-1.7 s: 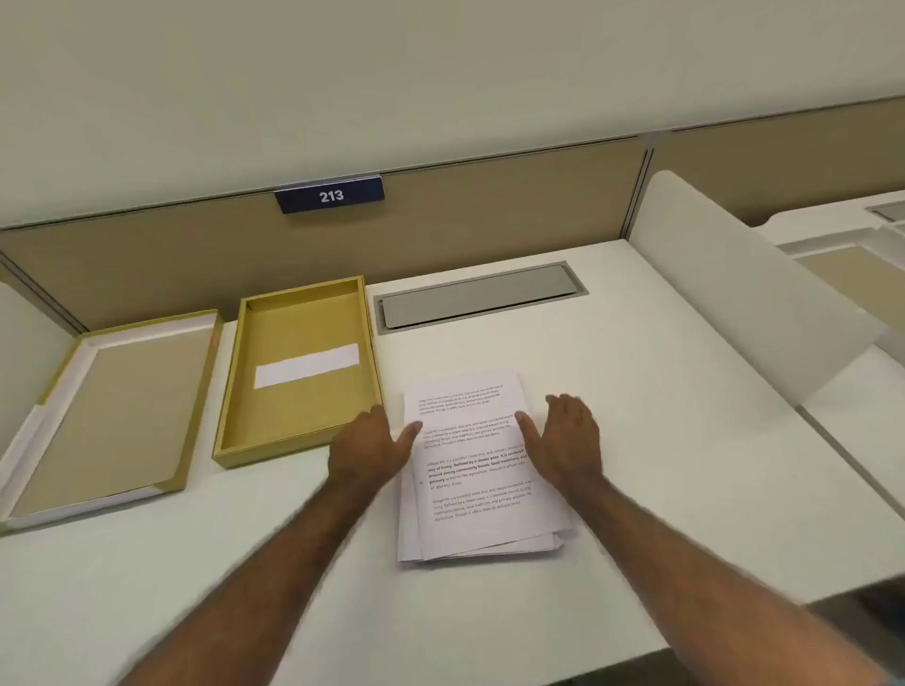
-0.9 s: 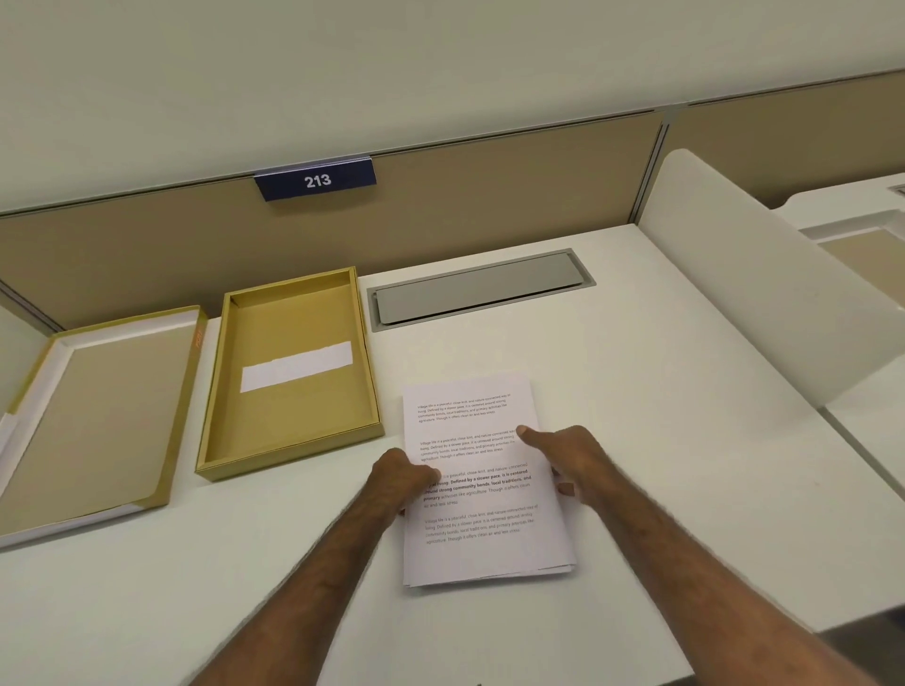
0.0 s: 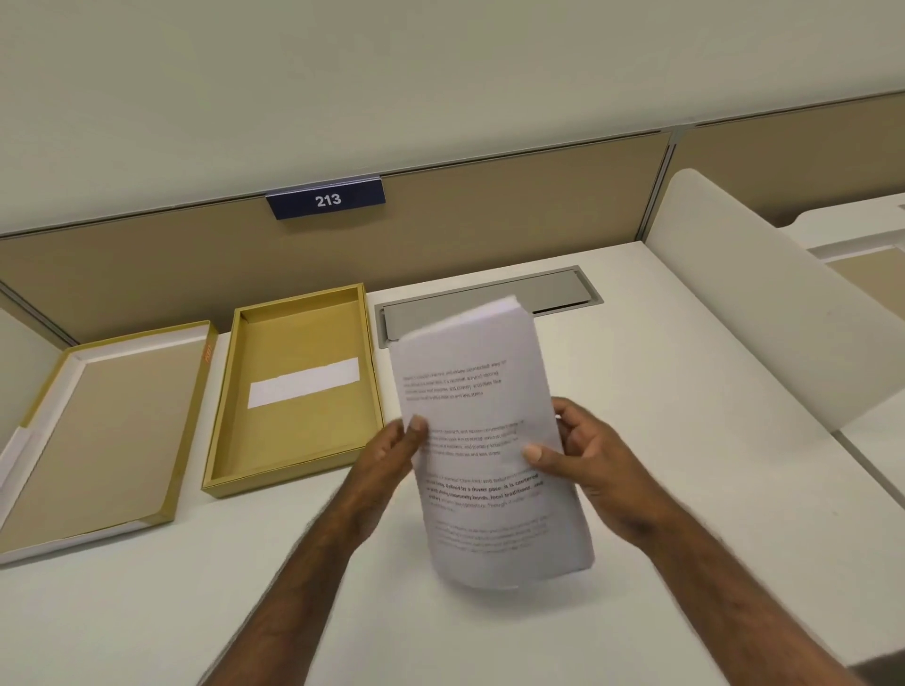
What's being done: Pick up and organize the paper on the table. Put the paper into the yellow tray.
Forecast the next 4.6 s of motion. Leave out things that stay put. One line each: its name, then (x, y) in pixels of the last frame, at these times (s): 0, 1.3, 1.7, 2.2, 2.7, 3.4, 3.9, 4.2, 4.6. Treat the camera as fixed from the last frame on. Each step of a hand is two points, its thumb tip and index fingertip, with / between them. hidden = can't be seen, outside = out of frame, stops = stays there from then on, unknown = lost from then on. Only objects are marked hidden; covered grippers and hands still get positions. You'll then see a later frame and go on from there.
stack of printed white paper: (488, 446) (503, 439) (500, 402) (493, 436) (494, 441) (496, 415) (497, 430) (453, 418) (327, 383)
left hand: (427, 417)/(434, 418) (457, 464)/(434, 421) (440, 428)/(420, 392) (448, 487)/(435, 446) (445, 490)/(440, 456) (427, 447)/(416, 418) (435, 498)/(444, 466) (389, 502)/(391, 477) (267, 459)/(277, 442)
right hand: (525, 450)/(520, 412) (556, 448)/(564, 401) (560, 422)/(561, 388) (545, 467)/(549, 426) (549, 476)/(548, 446) (561, 442)/(557, 409) (555, 477)/(548, 455) (506, 478)/(501, 455) (389, 415)/(380, 400)

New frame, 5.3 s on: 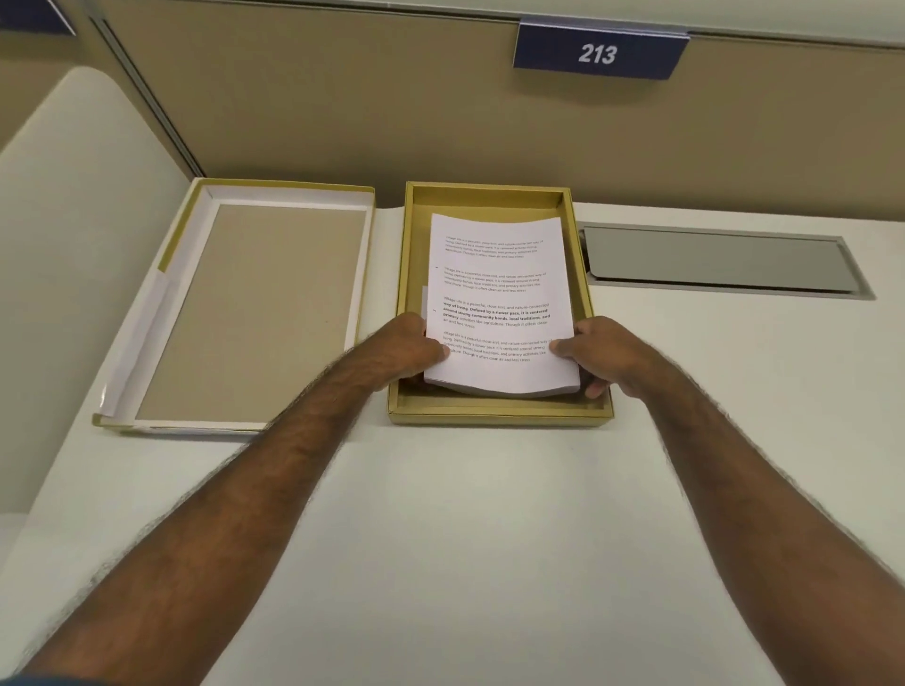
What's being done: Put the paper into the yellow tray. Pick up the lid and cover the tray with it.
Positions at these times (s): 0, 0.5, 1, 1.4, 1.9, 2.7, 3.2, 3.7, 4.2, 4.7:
yellow box lid: (252, 304) (252, 304) (252, 304) (252, 304) (252, 304) (252, 304) (265, 306) (236, 239) (343, 224) (477, 252)
left hand: (447, 348)/(434, 336) (449, 402)/(428, 308) (441, 397)/(436, 310) (442, 389)/(432, 314) (449, 385)/(428, 324) (217, 467)/(247, 462) (232, 473)/(261, 454) (287, 404)/(334, 385) (387, 374)/(415, 362) (400, 371)/(391, 344)
right hand: (551, 345)/(557, 344) (542, 403)/(565, 346) (563, 393)/(553, 325) (558, 394)/(555, 334) (554, 396)/(565, 341) (246, 448)/(250, 392) (224, 438)/(210, 429) (238, 360)/(228, 346) (379, 356)/(377, 337) (665, 256)/(589, 251)

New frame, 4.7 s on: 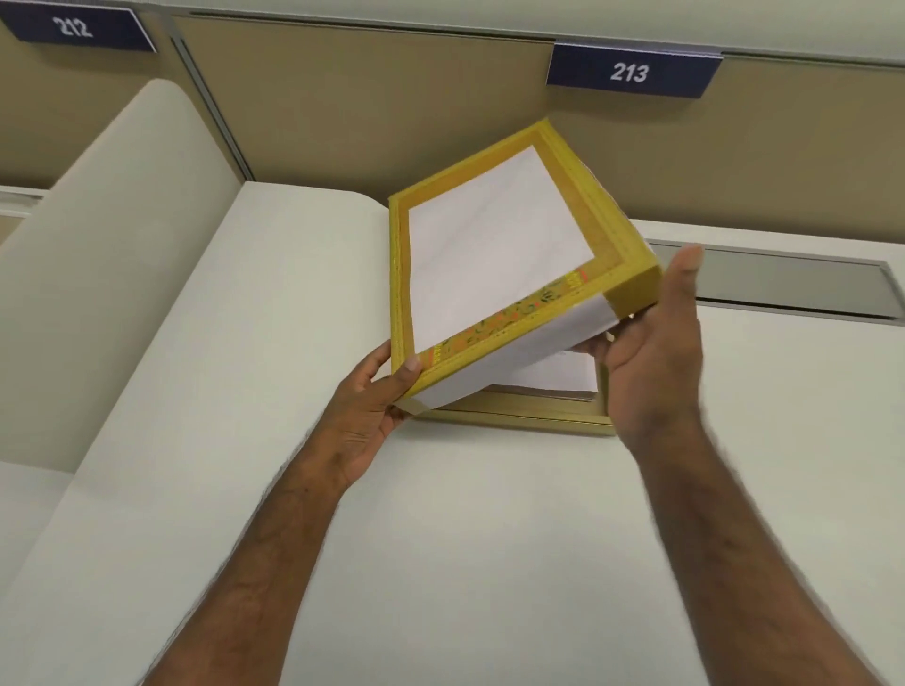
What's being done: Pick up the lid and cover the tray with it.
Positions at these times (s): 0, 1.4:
yellow box lid: (502, 257) (521, 303)
right hand: (682, 257)/(609, 253) (621, 395)/(631, 385)

